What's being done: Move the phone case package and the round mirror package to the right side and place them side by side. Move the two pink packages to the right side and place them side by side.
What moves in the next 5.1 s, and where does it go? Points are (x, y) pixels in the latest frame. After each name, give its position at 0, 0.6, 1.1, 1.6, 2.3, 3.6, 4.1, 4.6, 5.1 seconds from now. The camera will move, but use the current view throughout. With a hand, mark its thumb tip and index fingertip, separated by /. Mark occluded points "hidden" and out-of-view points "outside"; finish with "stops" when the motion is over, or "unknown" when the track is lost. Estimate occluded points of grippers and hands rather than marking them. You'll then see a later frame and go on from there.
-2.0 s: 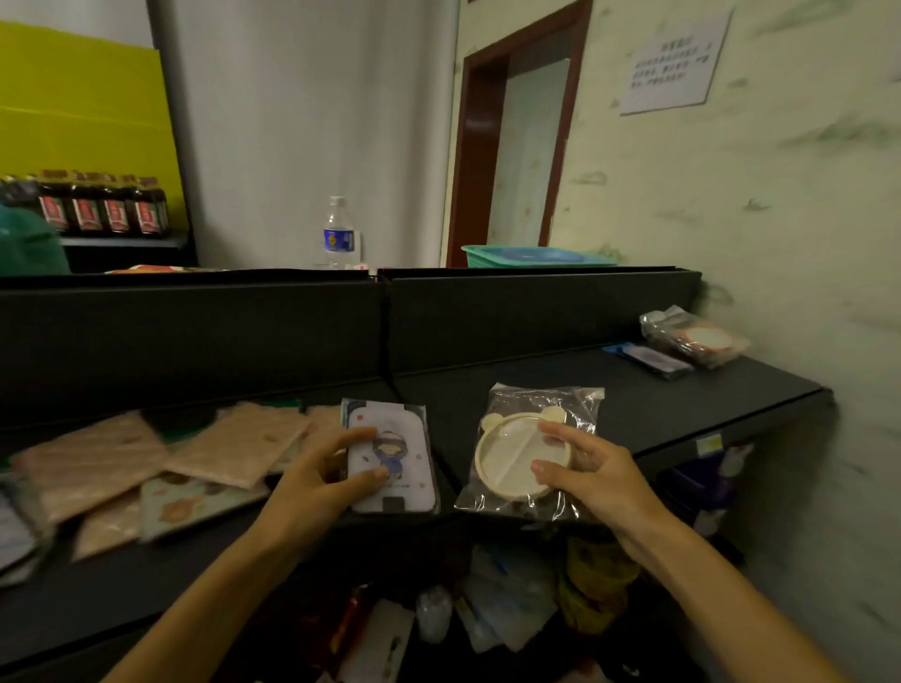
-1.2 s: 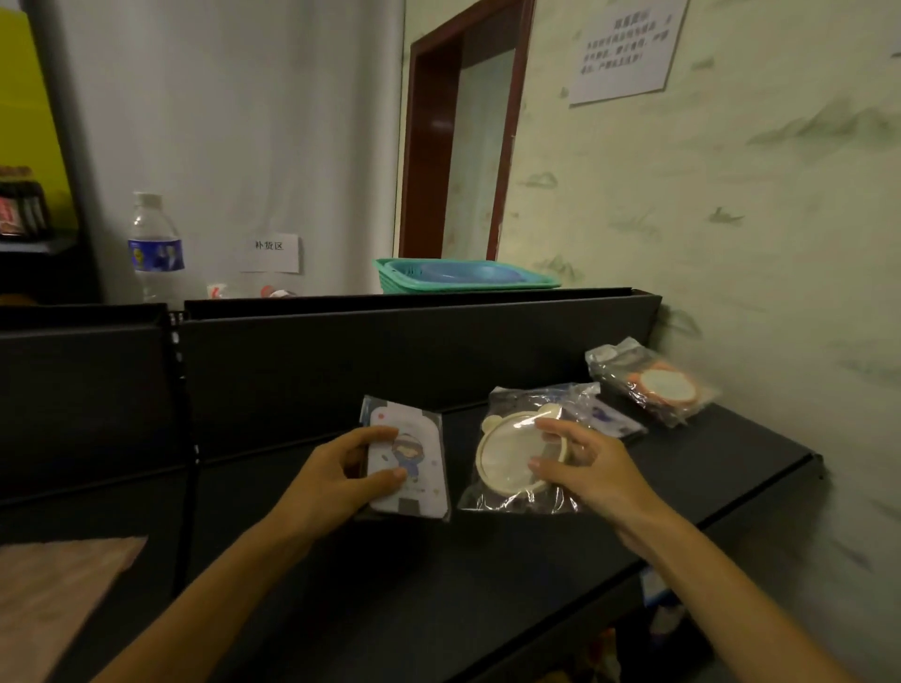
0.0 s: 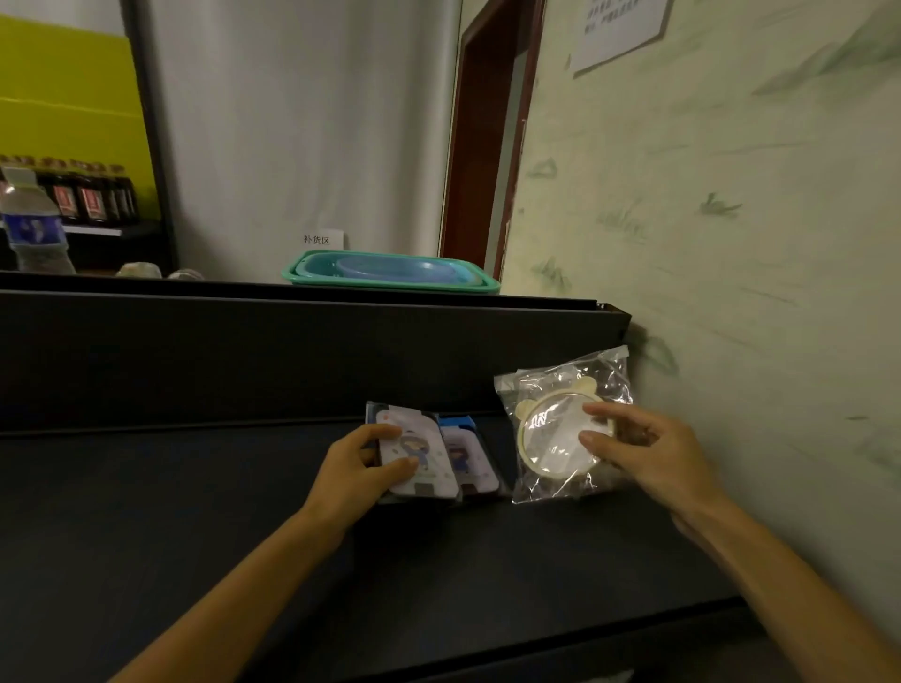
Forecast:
cartoon phone case package: (414, 453) (463, 458) (462, 458) (476, 457) (443, 456) stops
round cream mirror package: (565, 431) (570, 394) (573, 393) (559, 422) stops
left hand: (413, 463)/(403, 428) (466, 456)/(447, 418) (482, 426)/(471, 385) (504, 449)/(489, 410) (372, 492)/(350, 444) outside outside outside outside
right hand: (581, 440)/(583, 407) (581, 401)/(585, 369) (586, 392)/(585, 368) (593, 406)/(592, 374) (437, 437)/(428, 381) outside outside outside outside

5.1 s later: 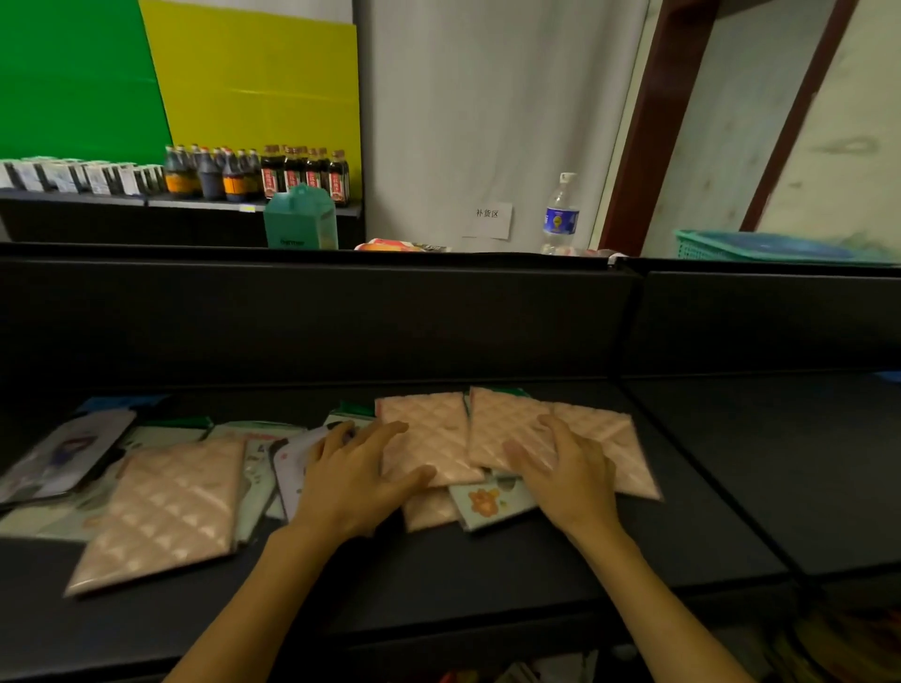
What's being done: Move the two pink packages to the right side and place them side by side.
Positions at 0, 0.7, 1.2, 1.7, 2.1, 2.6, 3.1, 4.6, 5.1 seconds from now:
pink quilted package: (427, 438) (442, 426) (448, 423) (492, 424) (646, 440) outside (893, 398) outside (893, 401)
pink quilted package: (510, 430) (522, 426) (538, 426) (584, 492) (796, 502) outside outside hidden hidden
left hand: (429, 465)/(402, 416) (466, 451)/(422, 402) (473, 451)/(447, 416) (504, 467)/(495, 417) (652, 468)/(645, 422) outside outside/(880, 361) outside outside
right hand: (513, 445)/(540, 416) (528, 439)/(548, 404) (543, 445)/(571, 399) (576, 511)/(584, 460) (812, 523)/(822, 463) outside outside outside outside

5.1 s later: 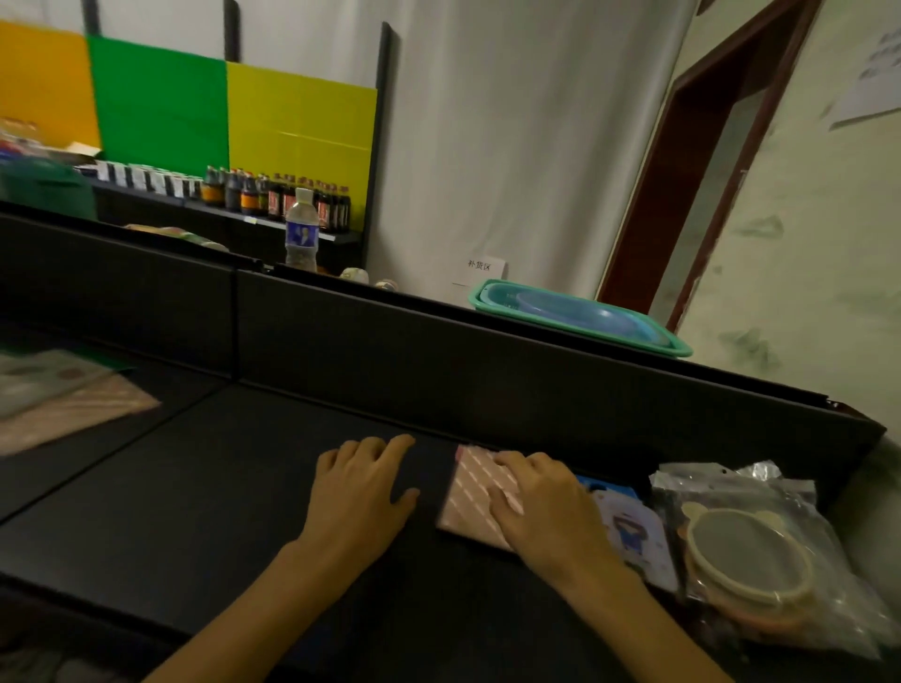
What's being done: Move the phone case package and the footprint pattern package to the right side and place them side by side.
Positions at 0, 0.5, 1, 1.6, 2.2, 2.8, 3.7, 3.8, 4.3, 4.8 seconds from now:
footprint package with red motif: (23, 375) (23, 375) (23, 375) (23, 375) (7, 373) outside outside outside outside (90, 545)
left hand: (423, 480)/(411, 421) (87, 473)/(94, 415) outside outside outside outside outside outside outside outside
right hand: (486, 479)/(489, 440) (186, 443)/(206, 392) outside/(12, 372) outside/(20, 319) outside/(57, 364) outside/(23, 366) outside outside outside (41, 566)/(122, 515)

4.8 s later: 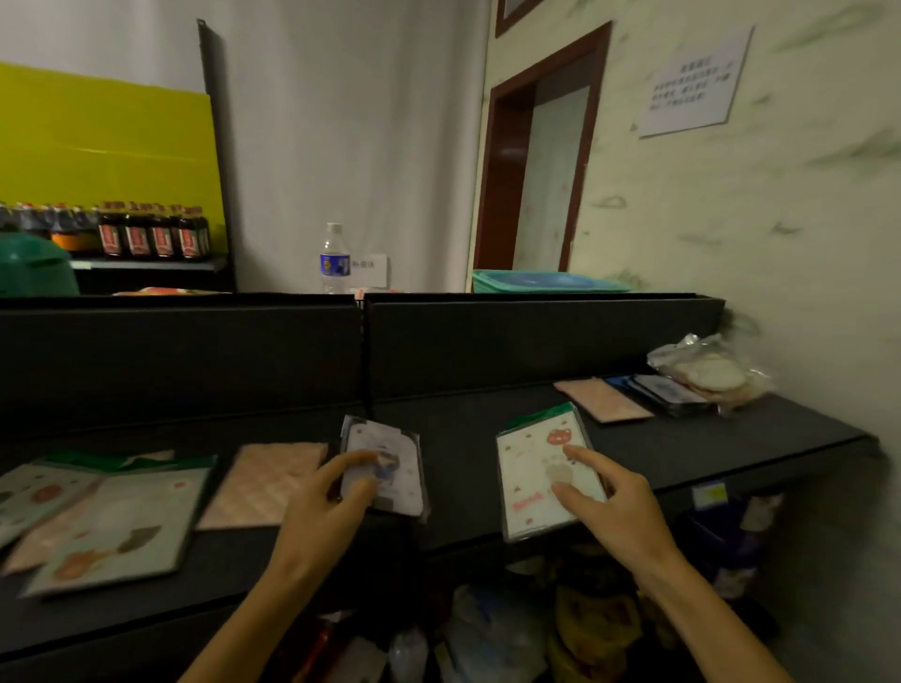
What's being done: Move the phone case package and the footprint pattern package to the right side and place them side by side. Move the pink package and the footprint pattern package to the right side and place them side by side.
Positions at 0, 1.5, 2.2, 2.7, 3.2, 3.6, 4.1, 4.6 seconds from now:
cartoon phone case package: (383, 468) (491, 371) (520, 382) (596, 373) (666, 384) (656, 388) stops
footprint package with red motif: (549, 472) (538, 394) (531, 410) stops
left hand: (373, 476)/(382, 459) (505, 378)/(499, 359) (533, 385)/(529, 366) (612, 373)/(604, 356) (688, 380)/(676, 367) (670, 382)/(648, 363) (622, 394)/(591, 375) (470, 507)/(436, 474)
right hand: (556, 483)/(564, 444) (554, 396)/(551, 367) (584, 387)/(582, 363) (675, 365)/(675, 342) (731, 350)/(725, 326) (702, 349)/(689, 323) (639, 381)/(618, 346) (528, 450)/(502, 400)

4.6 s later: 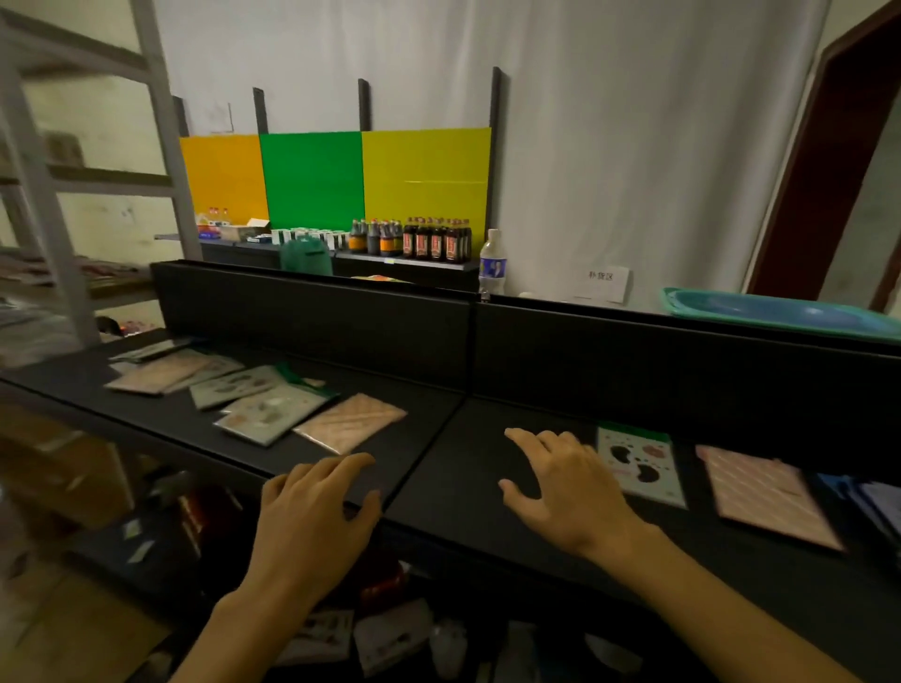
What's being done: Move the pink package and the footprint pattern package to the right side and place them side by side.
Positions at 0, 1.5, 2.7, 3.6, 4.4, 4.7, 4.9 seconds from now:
footprint package with orange bear: (272, 411) (262, 409) (251, 401) (332, 411) (738, 572) (697, 485) (663, 455)
pink quilted package: (159, 370) (192, 382) (180, 393) (256, 373) (516, 445) (548, 425) (548, 406)
left hand: (382, 484)/(377, 445) (142, 380)/(143, 372) (130, 390)/(135, 375) (202, 374)/(207, 348) (485, 450)/(497, 412) (527, 432)/(534, 396) (534, 412)/(536, 380)
right hand: (496, 472)/(502, 414) (259, 405)/(290, 384) (225, 415)/(272, 392) (314, 425)/(335, 396) (712, 589)/(755, 551) (689, 501)/(721, 465) (662, 469)/(686, 431)

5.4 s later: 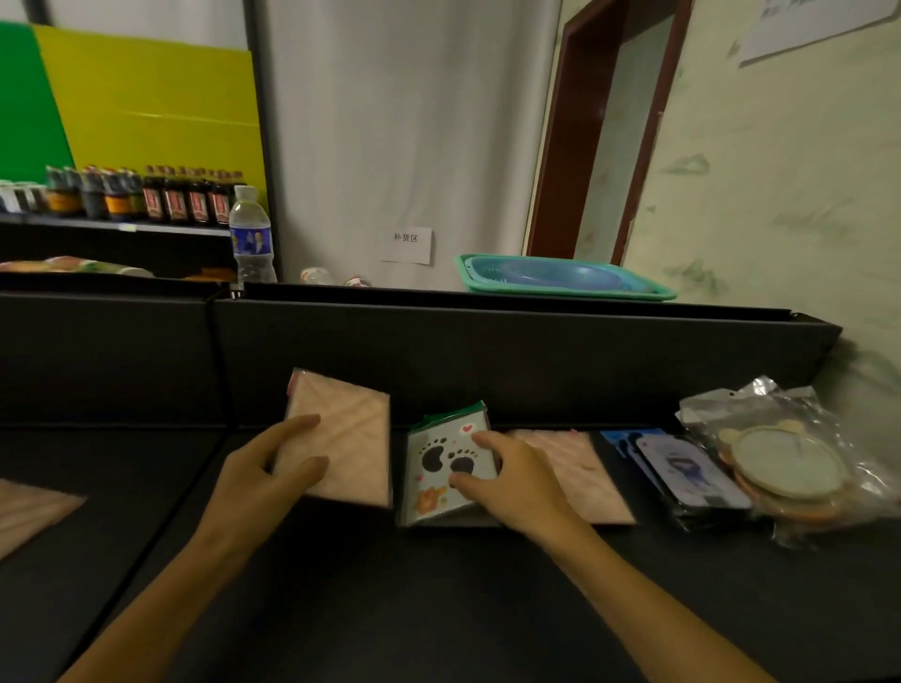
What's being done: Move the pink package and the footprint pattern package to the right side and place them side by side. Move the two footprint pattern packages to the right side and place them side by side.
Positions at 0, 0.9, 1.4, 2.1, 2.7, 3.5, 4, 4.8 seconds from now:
pink quilted package: (338, 438) (569, 466) (565, 475) (565, 475) (565, 475) hidden hidden hidden
left hand: (324, 460)/(318, 413) (588, 476)/(558, 433) (548, 481)/(522, 433) (3, 632)/(14, 541) outside outside outside outside
right hand: (456, 471)/(474, 422) (753, 476)/(746, 427) (659, 456)/(642, 400) (218, 533)/(229, 439) (9, 553)/(47, 468) outside outside outside

